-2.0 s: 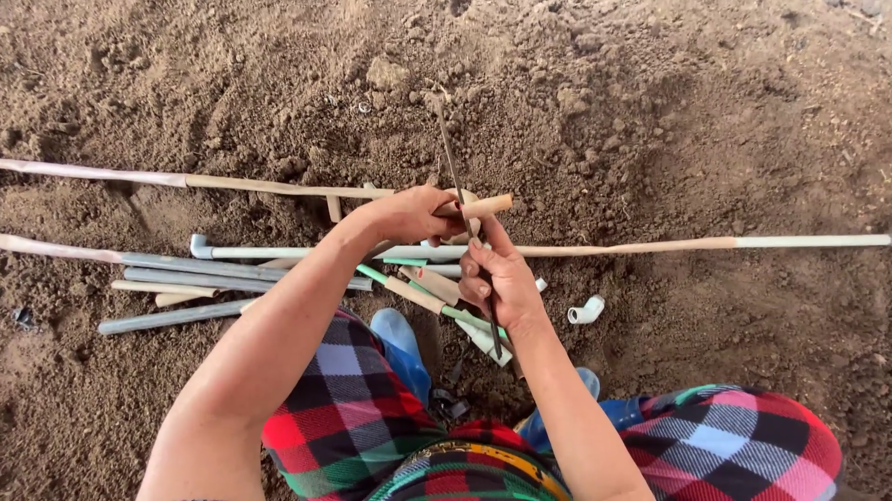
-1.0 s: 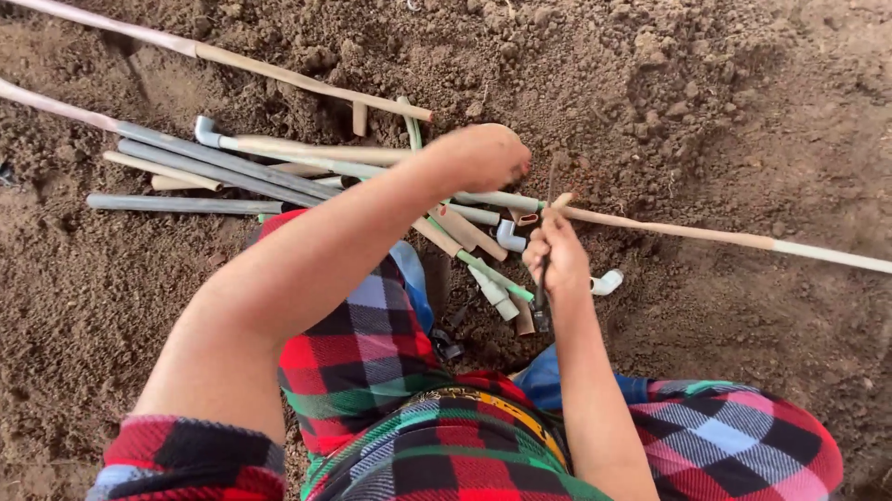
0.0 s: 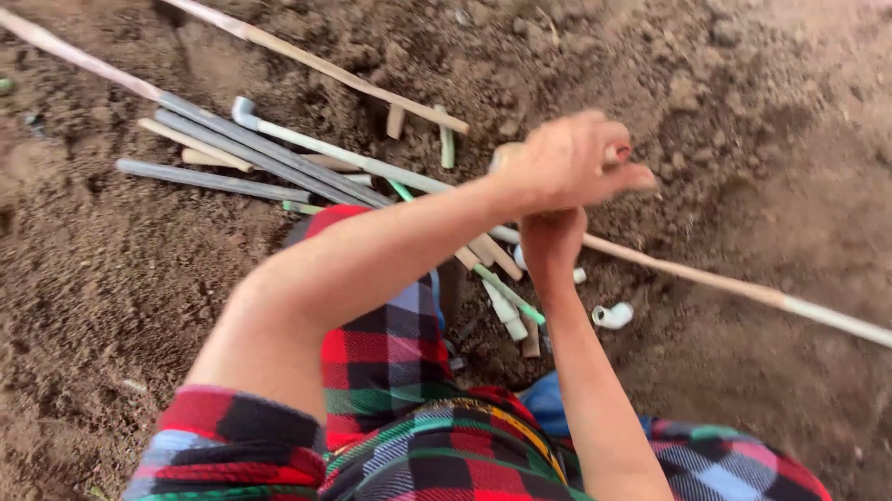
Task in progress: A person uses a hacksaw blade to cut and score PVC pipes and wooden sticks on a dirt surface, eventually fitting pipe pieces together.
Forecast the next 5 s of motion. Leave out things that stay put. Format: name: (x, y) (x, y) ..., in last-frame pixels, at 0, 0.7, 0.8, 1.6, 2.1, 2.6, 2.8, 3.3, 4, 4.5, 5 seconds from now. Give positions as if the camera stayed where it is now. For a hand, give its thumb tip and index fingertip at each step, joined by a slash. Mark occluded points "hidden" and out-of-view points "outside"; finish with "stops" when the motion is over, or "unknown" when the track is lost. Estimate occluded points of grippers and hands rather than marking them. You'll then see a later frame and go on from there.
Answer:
hacksaw blade: (569, 256) (580, 240) (580, 240) (580, 240) (580, 240) (580, 240) (580, 240) (564, 242) (557, 302) stops
thick tan hose length: (613, 153) (622, 148) (626, 142) (404, 133) (522, 92) (340, 150) (345, 149) (365, 147) (366, 146) (375, 139) (387, 153)
long thin green, tan and white pipe: (683, 273) (683, 273) (683, 273) (683, 273) (698, 270) (688, 265) (696, 258) (654, 254) (664, 260) (706, 261) (767, 285)
straight gray PVC pipe: (443, 189) (443, 189) (443, 189) (443, 189) (443, 189) (475, 194) (490, 178) (488, 183) (492, 193) (519, 169) (531, 127)
whitish PVC pipe with gray elbow: (328, 149) (328, 149) (328, 149) (328, 149) (328, 149) (345, 130) (365, 110) (340, 119) (335, 117) (342, 86) outside
left hand: (655, 175)/(614, 163) (661, 171)/(619, 156) (666, 164)/(623, 151) (583, 134)/(567, 117) (533, 123)/(520, 116) (518, 150)/(502, 129) (520, 151)/(506, 132) (523, 138)/(508, 119) (518, 145)/(503, 125) (502, 152)/(502, 122) (529, 130)/(538, 125)
right hand: (494, 205)/(512, 175) (478, 226)/(484, 207) (464, 232)/(469, 215) (494, 216)/(504, 185) (624, 258)/(624, 252) (629, 256)/(635, 251) (637, 244)/(644, 239) (550, 259)/(553, 258) (573, 246)/(581, 237) (614, 225)/(607, 224) (668, 220)/(674, 202)

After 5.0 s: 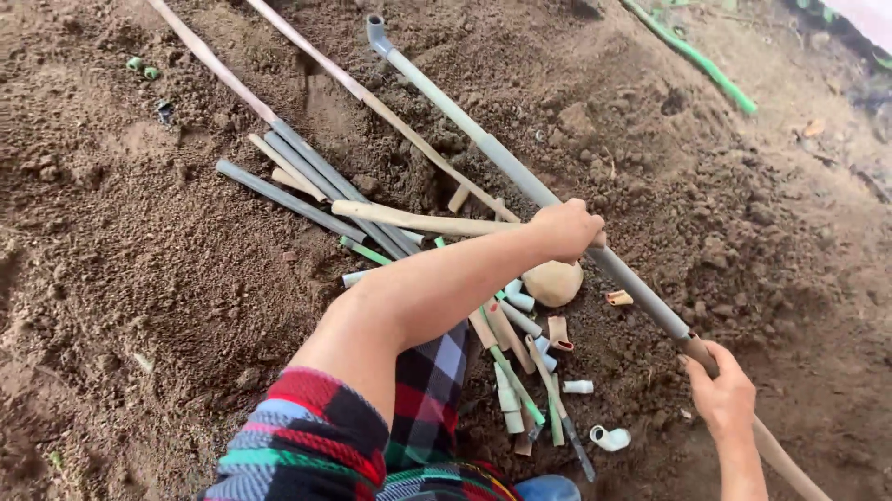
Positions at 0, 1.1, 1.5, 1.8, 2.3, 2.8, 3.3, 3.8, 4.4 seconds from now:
thick tan hose length: (453, 225) (332, 153) (304, 155) (323, 175) (466, 222) (381, 206) (389, 162) (445, 167) (581, 261)
long thin green, tan and white pipe: (774, 452) (724, 431) (719, 423) (699, 412) (730, 435) stops
straight gray PVC pipe: (592, 248) (495, 172) (460, 142) (515, 107) (675, 388) (624, 405) (592, 323) (597, 408) (597, 408)
whitish PVC pipe with gray elbow: (439, 100) (348, 21) (300, 9) (302, 116) (380, 176) (520, 284) (472, 138) (539, 171) (882, 375)
left hand: (582, 245)/(590, 243) (477, 143)/(473, 144) (432, 114)/(435, 120) (436, 112)/(443, 114) (572, 298)/(573, 299) (507, 230)/(519, 215) (520, 225)/(523, 215) (577, 208)/(568, 212) (748, 298)/(771, 259)
right hand: (687, 361)/(694, 345) (650, 367)/(660, 352) (643, 354)/(652, 344) (639, 345)/(652, 337) (593, 357)/(613, 320) (617, 417)/(633, 406) (625, 412)/(640, 392) (641, 375)/(648, 355) (874, 345)/(879, 373)

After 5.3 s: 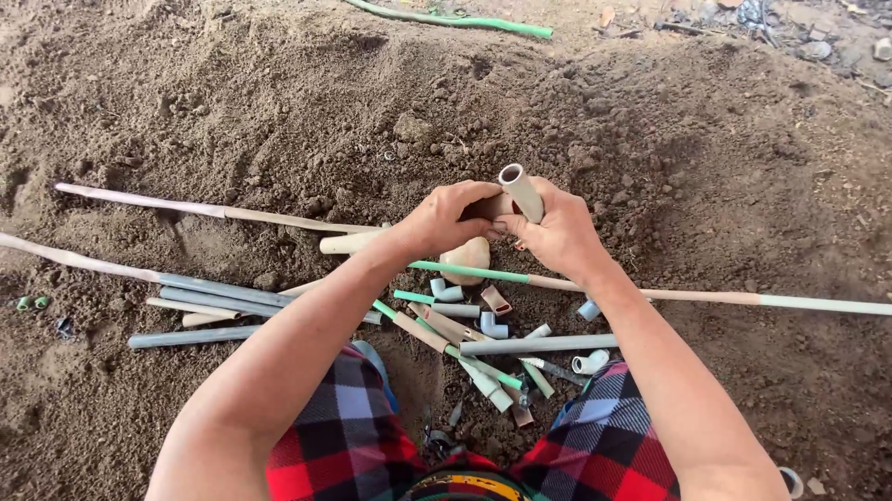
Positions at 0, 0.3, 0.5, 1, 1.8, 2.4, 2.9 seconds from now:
thick tan hose length: (390, 237) (375, 230) (350, 236) (343, 217) (338, 242) (348, 216) (287, 225)
whitish PVC pipe with gray elbow: (546, 223) (544, 238) (560, 235) (606, 259) (639, 276) (638, 298) (563, 233)
left hand: (492, 228)/(501, 188) (487, 229)/(488, 219) (465, 224)/(470, 205) (464, 238)/(467, 223) (468, 259)/(475, 241) (496, 279)/(491, 256) (441, 242)/(430, 231)
right hand: (496, 219)/(510, 194) (495, 219)/(502, 209) (512, 230)/(521, 211) (521, 240)/(528, 238) (529, 266)/(530, 256) (516, 294)/(516, 281) (586, 226)/(583, 235)

